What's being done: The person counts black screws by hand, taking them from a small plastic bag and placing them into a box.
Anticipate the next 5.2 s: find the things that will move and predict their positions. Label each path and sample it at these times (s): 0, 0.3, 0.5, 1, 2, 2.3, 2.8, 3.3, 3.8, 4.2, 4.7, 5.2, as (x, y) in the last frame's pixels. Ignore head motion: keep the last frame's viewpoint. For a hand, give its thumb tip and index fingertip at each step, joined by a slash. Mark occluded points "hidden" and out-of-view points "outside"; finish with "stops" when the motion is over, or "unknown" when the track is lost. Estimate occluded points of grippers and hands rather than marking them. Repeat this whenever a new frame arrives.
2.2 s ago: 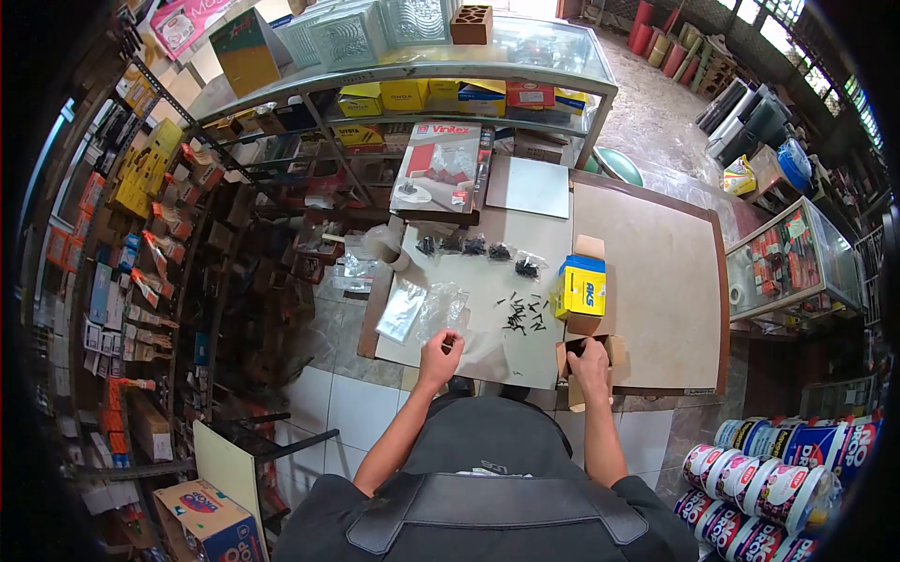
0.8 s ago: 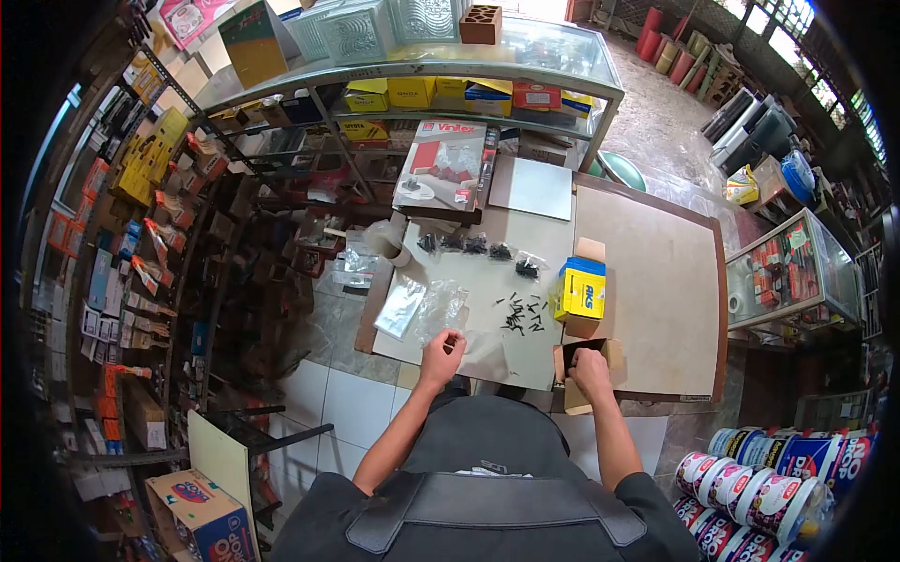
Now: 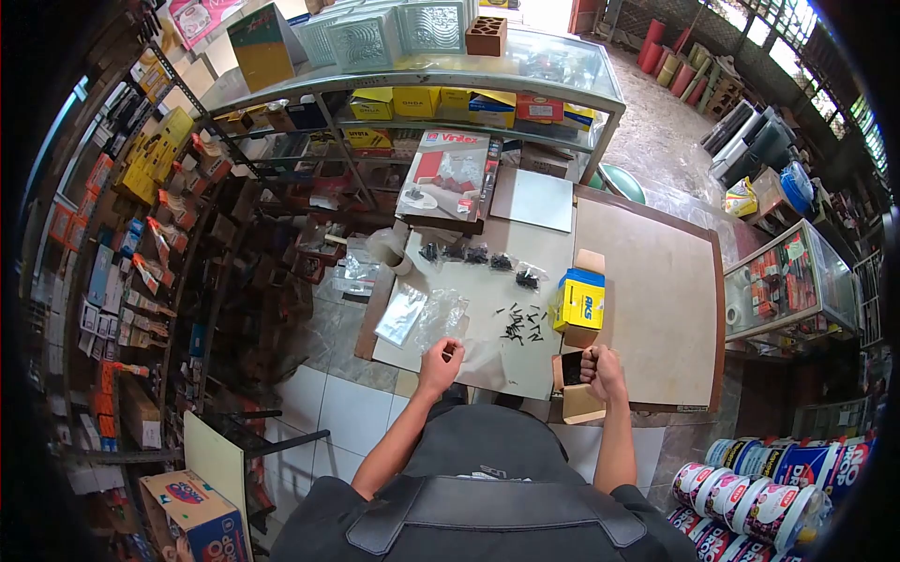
pinch of black screws: (592, 364) (567, 345) (538, 325) (525, 320) hidden hidden hidden hidden hidden hidden hidden hidden
pinch of black screws: hidden hidden hidden hidden hidden (582, 360) (536, 329) (532, 317) hidden hidden hidden hidden
right hand: (591, 350)/(595, 359) (567, 332)/(566, 341) (538, 322)/(535, 327) (524, 320)/(526, 322) (573, 371)/(580, 370) (582, 354)/(582, 360) (540, 332)/(537, 326) (532, 326)/(536, 316) (569, 377)/(579, 364) (571, 373)/(578, 367) (581, 360)/(585, 362) (587, 356)/(587, 360)

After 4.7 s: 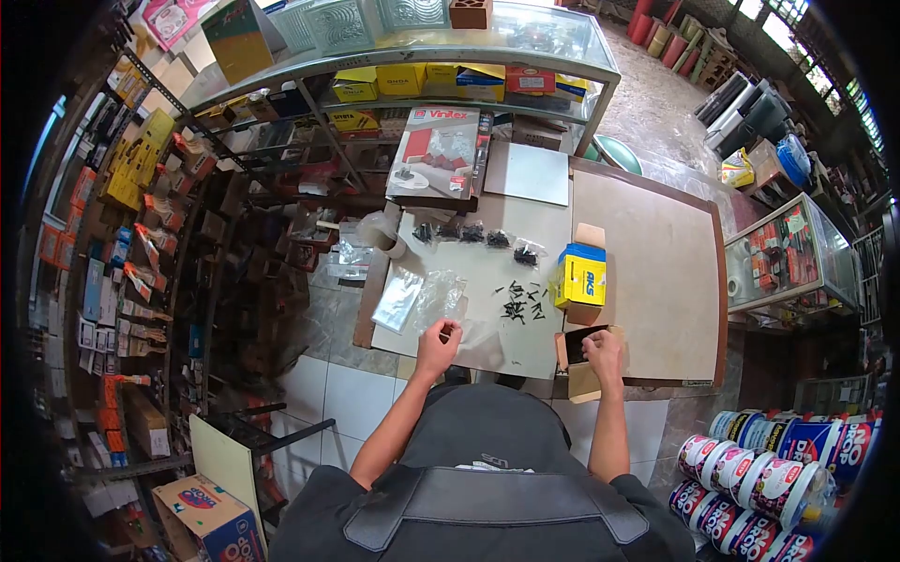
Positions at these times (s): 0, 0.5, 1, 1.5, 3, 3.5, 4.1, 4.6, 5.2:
pinch of black screws: hidden hidden hidden hidden hidden hidden hidden (576, 346) (583, 324)
right hand: (585, 339)/(589, 340) (591, 334)/(591, 338) (588, 339)/(587, 341) (575, 351)/(579, 344) (571, 355)/(573, 351) (574, 355)/(575, 348) (576, 350)/(579, 349) (573, 349)/(580, 344) (584, 325)/(582, 324)

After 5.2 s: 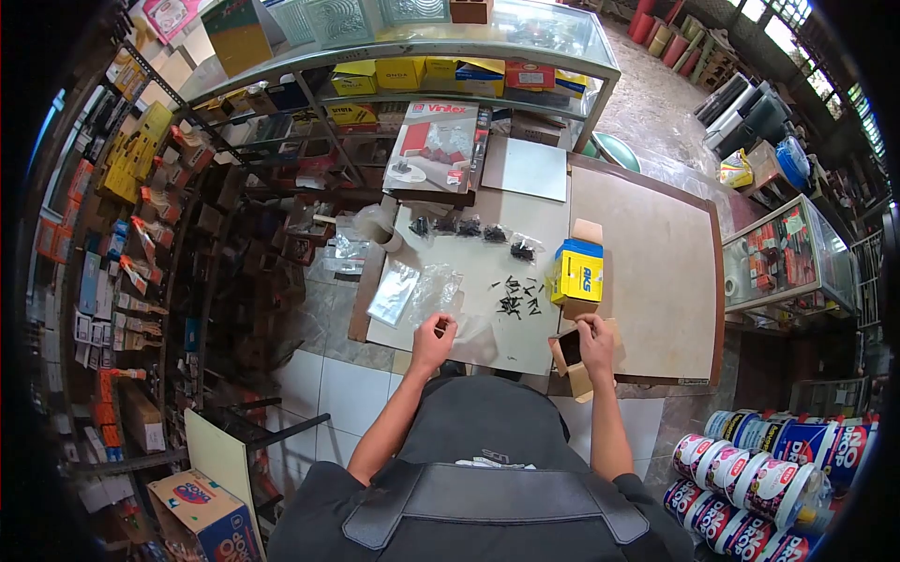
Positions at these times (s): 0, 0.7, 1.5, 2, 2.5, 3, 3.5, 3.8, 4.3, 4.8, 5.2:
pinch of black screws: (579, 320) (524, 293) hidden hidden hidden hidden hidden hidden hidden hidden hidden
pinch of black screws: hidden hidden hidden hidden (578, 341) (584, 345) (589, 352) (590, 336) (526, 296) hidden hidden
right hand: (581, 321)/(578, 320) (522, 297)/(524, 291) (570, 348)/(585, 333) (569, 348)/(580, 339) (575, 346)/(578, 339) (584, 344)/(582, 343) (592, 341)/(588, 349) (592, 324)/(588, 330) (532, 292)/(524, 289) (556, 306)/(548, 297) (567, 345)/(578, 337)

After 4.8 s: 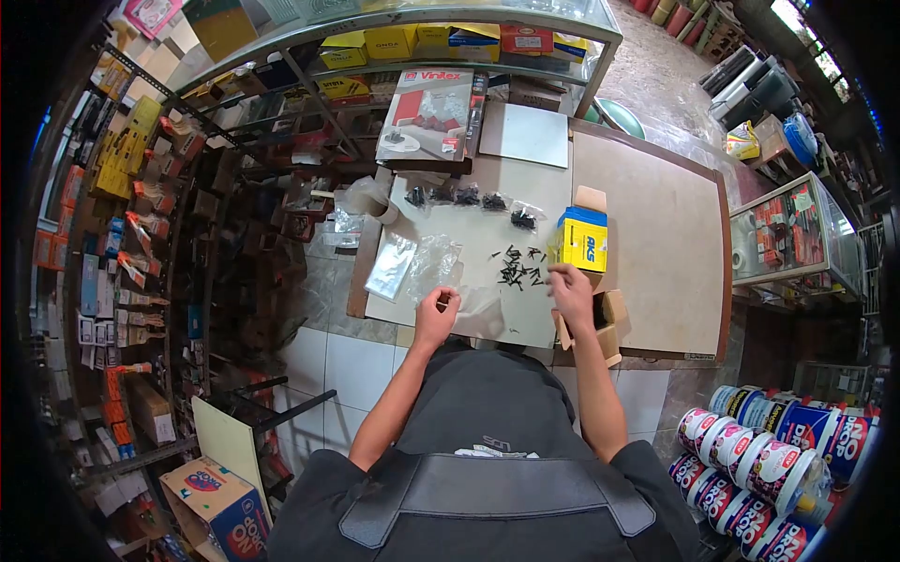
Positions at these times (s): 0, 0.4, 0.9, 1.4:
right hand: (558, 277)/(550, 268) (570, 317)/(582, 309) stops

